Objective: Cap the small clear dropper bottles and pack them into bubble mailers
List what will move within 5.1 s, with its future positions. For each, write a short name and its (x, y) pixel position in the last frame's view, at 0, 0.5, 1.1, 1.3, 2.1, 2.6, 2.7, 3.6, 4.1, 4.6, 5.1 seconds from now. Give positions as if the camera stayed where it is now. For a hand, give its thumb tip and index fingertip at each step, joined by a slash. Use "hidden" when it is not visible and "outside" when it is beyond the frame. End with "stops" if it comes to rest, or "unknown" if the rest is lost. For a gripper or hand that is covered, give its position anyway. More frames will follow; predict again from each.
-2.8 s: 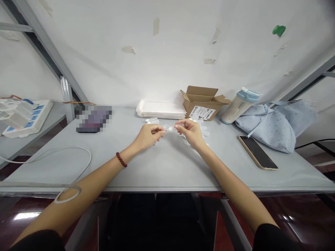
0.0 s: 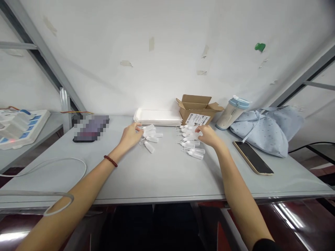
small clear dropper bottle: (195, 135) (196, 131) (187, 126) (175, 131) (172, 133) (172, 134) (171, 134) (166, 138) (166, 139) (168, 135) (156, 127)
left hand: (143, 129)/(142, 125) (143, 130)/(144, 125) (152, 131)/(152, 130) (159, 135)/(160, 137) (164, 134)/(161, 140) (164, 134)/(160, 140) (164, 133)/(160, 140) (162, 138)/(159, 143) (163, 138)/(159, 143) (162, 134)/(159, 139) (148, 127)/(146, 130)
right hand: (201, 136)/(195, 133) (202, 132)/(197, 129) (191, 122)/(191, 125) (179, 128)/(179, 130) (175, 130)/(175, 133) (175, 131)/(175, 134) (175, 131)/(175, 134) (170, 136)/(170, 139) (168, 138)/(169, 139) (170, 136)/(171, 136) (179, 130)/(179, 131)

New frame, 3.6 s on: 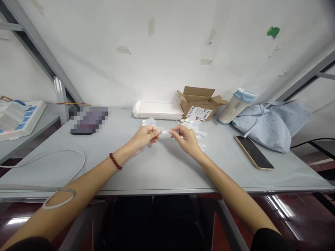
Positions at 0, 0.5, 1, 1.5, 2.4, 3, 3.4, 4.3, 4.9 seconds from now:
small clear dropper bottle: (166, 132) (165, 133) (168, 129) (156, 121) (149, 122) (149, 121) (149, 121) hidden hidden
small clear dropper bottle: hidden hidden hidden hidden hidden (193, 129) (192, 130) (187, 127) (175, 129)
left hand: (162, 132)/(158, 137) (163, 132)/(158, 137) (162, 128)/(158, 133) (147, 121)/(146, 123) (142, 123)/(143, 125) (140, 123)/(143, 123) (141, 123)/(142, 121) (153, 123)/(153, 122) (161, 132)/(162, 134)
right hand: (170, 130)/(170, 133) (168, 132)/(169, 133) (170, 130)/(171, 130) (180, 124)/(180, 125) (191, 124)/(190, 126) (198, 122)/(196, 129) (190, 131)/(192, 130) (191, 126)/(192, 131) (181, 126)/(184, 135)

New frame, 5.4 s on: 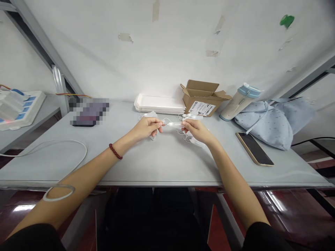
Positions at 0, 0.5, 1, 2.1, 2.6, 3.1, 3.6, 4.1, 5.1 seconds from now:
small clear dropper bottle: (176, 124) (175, 124) (175, 125) (172, 124) (172, 124) (170, 125) (169, 125) (168, 127) (160, 115)
left hand: (164, 124)/(162, 130) (165, 124)/(162, 130) (163, 124)/(163, 130) (162, 123)/(161, 129) (162, 125)/(161, 130) (162, 125)/(161, 131) (158, 120)/(160, 123) (160, 125)/(159, 130) (150, 115)/(149, 120)
right hand: (182, 122)/(184, 131) (181, 122)/(182, 131) (181, 122)/(183, 131) (178, 120)/(181, 131) (177, 121)/(181, 132) (176, 123)/(180, 134) (174, 124)/(176, 134) (174, 126)/(177, 136) (184, 119)/(183, 119)

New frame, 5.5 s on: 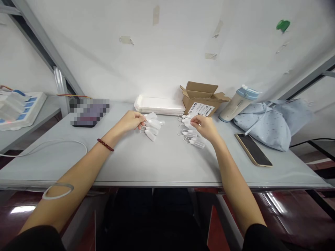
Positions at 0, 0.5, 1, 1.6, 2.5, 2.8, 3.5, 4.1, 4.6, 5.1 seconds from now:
small clear dropper bottle: (193, 132) (194, 131) (188, 133) (179, 130) (176, 131) (176, 131) (174, 133) stops
left hand: (146, 120)/(145, 124) (144, 119)/(142, 126) (148, 118)/(146, 124) (164, 132)/(166, 130) (167, 133)/(166, 137) (167, 133)/(165, 138) (167, 134)/(165, 138) (167, 136)/(165, 141) (167, 137)/(164, 142) (171, 142)/(171, 140)
right hand: (192, 123)/(191, 124) (191, 132)/(192, 133) (187, 135)/(185, 135) (178, 129)/(175, 132) (177, 129)/(174, 133) (177, 129)/(174, 133) (174, 132)/(173, 135) (172, 134)/(171, 136) (171, 134)/(170, 137) (175, 130)/(174, 135)

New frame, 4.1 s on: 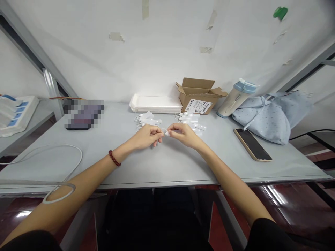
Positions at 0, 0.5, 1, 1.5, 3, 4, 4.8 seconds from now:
small clear dropper bottle: (170, 133) (169, 133) (170, 132) (169, 134) (147, 115) hidden hidden
small clear dropper bottle: hidden hidden hidden hidden (193, 129) (182, 132) (174, 133)
left hand: (164, 135)/(162, 140) (164, 136)/(161, 142) (168, 141)/(168, 139) (166, 136)/(163, 141) (140, 113)/(139, 118) (158, 123)/(155, 127) (166, 130)/(165, 131)
right hand: (169, 132)/(168, 135) (168, 132)/(167, 135) (171, 129)/(170, 134) (169, 133)/(168, 136) (191, 125)/(190, 126) (180, 125)/(180, 129) (172, 132)/(172, 138)

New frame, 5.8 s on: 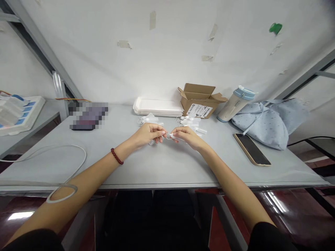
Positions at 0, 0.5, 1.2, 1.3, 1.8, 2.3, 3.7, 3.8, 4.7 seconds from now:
small clear dropper bottle: (174, 136) (173, 135) (170, 137) (170, 136) (169, 130) (169, 130) (169, 133) (169, 133) (151, 123)
left hand: (169, 133)/(167, 136) (167, 132)/(166, 136) (167, 136)/(166, 140) (167, 135)/(166, 139) (162, 127)/(158, 133) (162, 130)/(159, 134) (162, 132)/(158, 137) (162, 133)/(158, 138) (144, 123)/(143, 126)
right hand: (173, 135)/(173, 140) (171, 134)/(172, 139) (169, 136)/(169, 141) (169, 135)/(169, 140) (171, 130)/(172, 136) (171, 131)/(172, 136) (171, 132)/(171, 137) (170, 132)/(170, 137) (192, 135)/(194, 133)

